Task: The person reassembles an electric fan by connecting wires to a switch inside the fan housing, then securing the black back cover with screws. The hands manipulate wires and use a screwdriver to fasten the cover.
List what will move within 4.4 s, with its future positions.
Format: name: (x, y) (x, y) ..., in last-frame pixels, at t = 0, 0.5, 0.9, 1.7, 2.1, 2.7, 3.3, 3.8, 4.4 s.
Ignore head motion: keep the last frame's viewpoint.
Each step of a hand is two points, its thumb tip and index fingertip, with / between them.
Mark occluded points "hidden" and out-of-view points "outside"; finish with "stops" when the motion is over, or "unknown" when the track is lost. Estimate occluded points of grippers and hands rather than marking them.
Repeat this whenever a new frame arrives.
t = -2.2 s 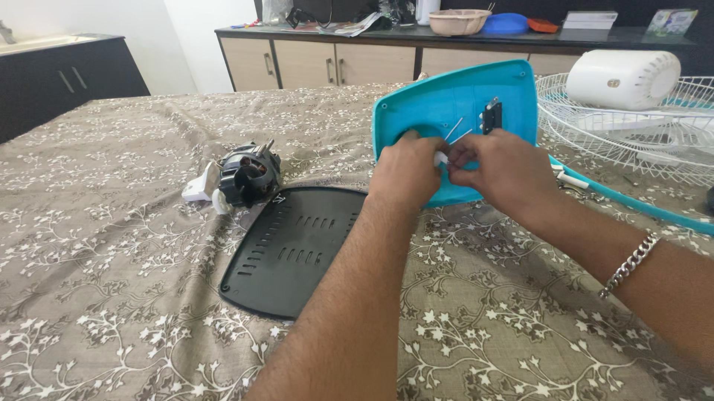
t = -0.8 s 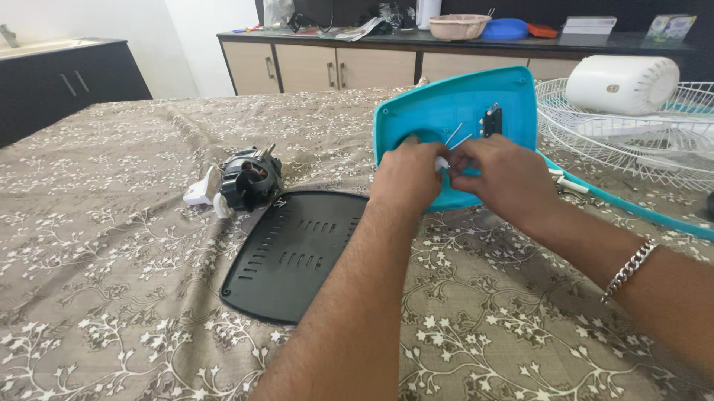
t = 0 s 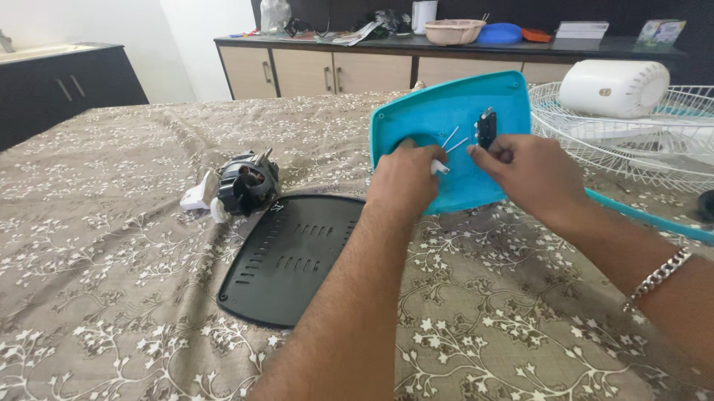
green-handled screwdriver: hidden (544, 214) (531, 206) (494, 186) (495, 184) (492, 184) (483, 184) stops
left hand: (432, 177)/(444, 160) (449, 180)/(448, 162) stops
right hand: (472, 155)/(492, 162) (534, 213)/(539, 197) (550, 161)/(553, 164) (482, 191)/(493, 181) (482, 187)/(493, 178) (479, 190)/(486, 178) (466, 193)/(471, 171) (476, 191)/(470, 167) (482, 192)/(473, 161)

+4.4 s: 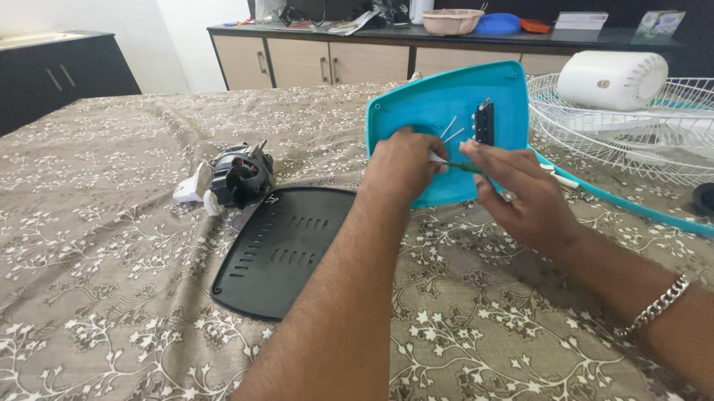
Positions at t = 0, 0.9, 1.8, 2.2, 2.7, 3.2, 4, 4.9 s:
right hand: (477, 183)/(468, 151) (481, 180)/(466, 167) (474, 185)/(461, 154) (477, 188)/(458, 181) (464, 184)/(474, 162) (469, 189)/(472, 173) (457, 171)/(483, 168) (464, 176)/(483, 176)

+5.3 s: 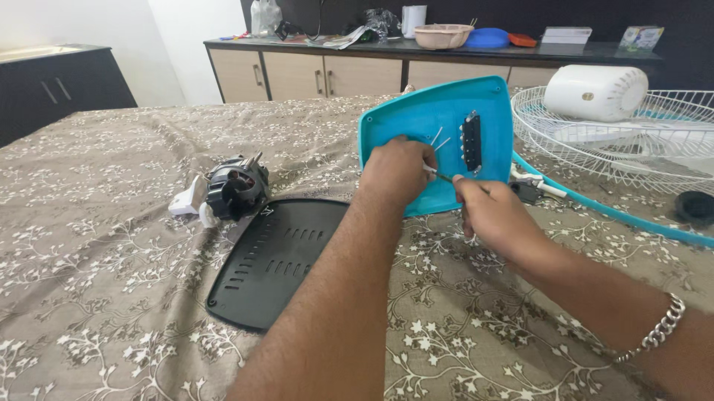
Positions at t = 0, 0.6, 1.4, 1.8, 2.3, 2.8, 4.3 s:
green-handled screwdriver: (463, 184) (518, 132) (533, 186) (541, 213) stops
white cylindrical capacitor: (428, 168) (428, 167) (407, 174) stops
left hand: (431, 180)/(430, 170) (423, 157)/(415, 146) (326, 153)/(318, 152) (254, 187)/(253, 178) (265, 216)/(264, 188) (272, 211)/(273, 206) (293, 214)/(276, 203)
right hand: (455, 176)/(457, 206) (521, 138)/(508, 160) (511, 203)/(519, 185) (520, 176)/(517, 174) (516, 165)/(529, 155) (481, 210)/(487, 198) (475, 228)/(476, 215)

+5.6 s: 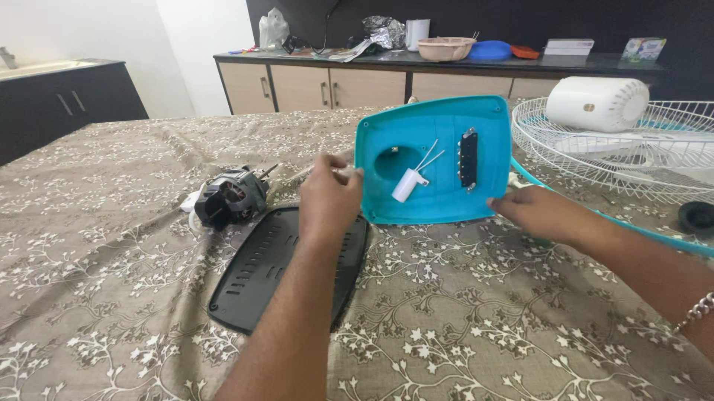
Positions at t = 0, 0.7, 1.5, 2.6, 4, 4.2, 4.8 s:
black vented base cover: (292, 268) (289, 265) (300, 270) (459, 113) (432, 161) stops
left hand: (361, 171)/(343, 169) (318, 205)/(297, 210) (242, 253)/(235, 265) (425, 153)/(397, 119) (358, 178)/(349, 177) (363, 178)/(354, 176) (369, 178)/(355, 159)
right hand: (495, 203)/(502, 214) (510, 228)/(511, 219) (435, 262)/(439, 262) (532, 93)/(515, 85) (511, 148)/(513, 133) (516, 145)/(516, 134) (512, 148)/(514, 140)

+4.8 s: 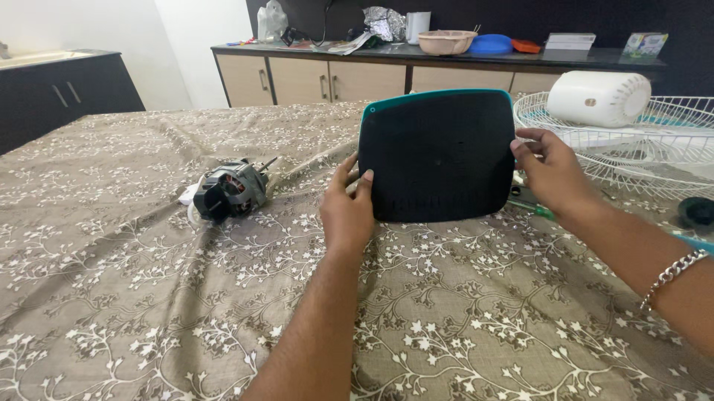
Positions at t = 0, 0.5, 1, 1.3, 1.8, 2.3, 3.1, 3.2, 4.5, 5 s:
left hand: (369, 174)/(355, 154) (368, 170)/(356, 153) (365, 158)/(341, 145) (369, 155)/(360, 147) (353, 156)/(340, 138) (363, 154)/(350, 134) (374, 150)/(341, 136) (374, 154)/(340, 141) (406, 187)/(367, 167) (401, 177)/(344, 137)
right hand: (513, 145)/(515, 137) (509, 153)/(513, 149) (510, 150)/(510, 144) (510, 141)/(507, 142) (498, 136)/(497, 135) (504, 126)/(505, 103) (487, 154)/(507, 148) (488, 153)/(505, 151) (487, 187)/(487, 174) (497, 170)/(495, 147)

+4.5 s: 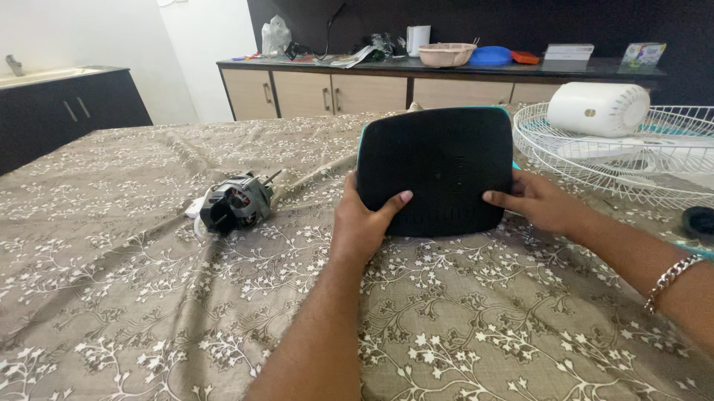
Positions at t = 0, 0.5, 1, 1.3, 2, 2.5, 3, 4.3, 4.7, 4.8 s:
left hand: (407, 198)/(368, 178) (402, 188)/(346, 150) (403, 193)/(351, 155) (425, 150)/(355, 94) (505, 141)/(460, 118) (506, 139)/(460, 114) (505, 142)/(461, 113) (495, 137)/(459, 110) (495, 137)/(458, 110) (502, 139)/(456, 111)
right hand: (488, 197)/(488, 183) (497, 179)/(495, 157) (498, 170)/(502, 152) (495, 172)/(490, 173) (521, 194)/(516, 189) (535, 228)/(528, 224) (529, 219)/(524, 220) (512, 117)/(504, 119) (503, 116)/(505, 121) (504, 118)/(515, 127)

